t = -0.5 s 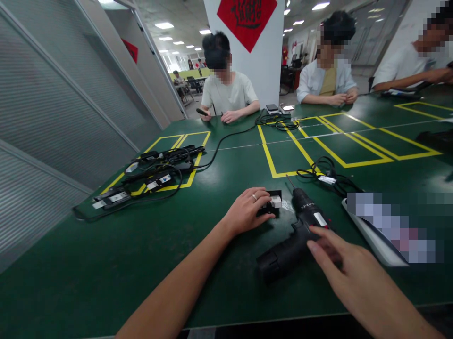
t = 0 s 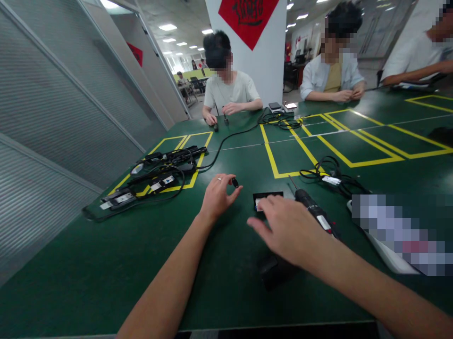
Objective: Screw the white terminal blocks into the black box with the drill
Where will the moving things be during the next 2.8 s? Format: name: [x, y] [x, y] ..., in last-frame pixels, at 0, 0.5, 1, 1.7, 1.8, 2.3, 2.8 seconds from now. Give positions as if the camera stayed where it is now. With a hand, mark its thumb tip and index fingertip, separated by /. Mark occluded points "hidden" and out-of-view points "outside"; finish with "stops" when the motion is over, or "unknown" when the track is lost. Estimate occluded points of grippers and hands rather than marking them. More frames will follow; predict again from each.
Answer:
white terminal block: [261, 203] [261, 203] [261, 203] [269, 206] [269, 206] [271, 204] [269, 201]
small black plastic piece: [235, 183] [212, 185] [190, 206] [172, 224] [173, 224] [181, 223] [192, 223]
left hand: [240, 189]/[237, 179] [220, 186]/[216, 184] [201, 207]/[196, 203] [180, 224]/[182, 211] [181, 224]/[185, 212] [182, 227]/[187, 214] [231, 222]/[229, 202]
right hand: [252, 221]/[259, 213] [261, 274]/[249, 240] [256, 244]/[256, 223] [264, 209]/[264, 203] [264, 209]/[264, 203] [269, 210]/[266, 201] [277, 202]/[266, 201]

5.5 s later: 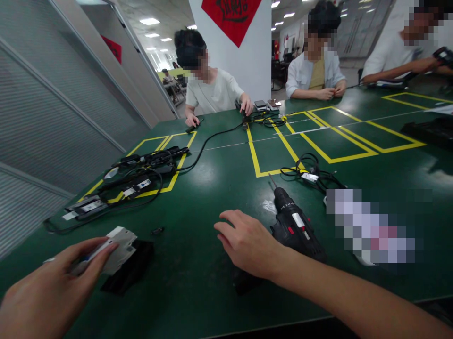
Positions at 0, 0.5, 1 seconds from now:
right hand: [223, 236]/[216, 230] [222, 236]/[217, 229] [212, 239]/[211, 231]

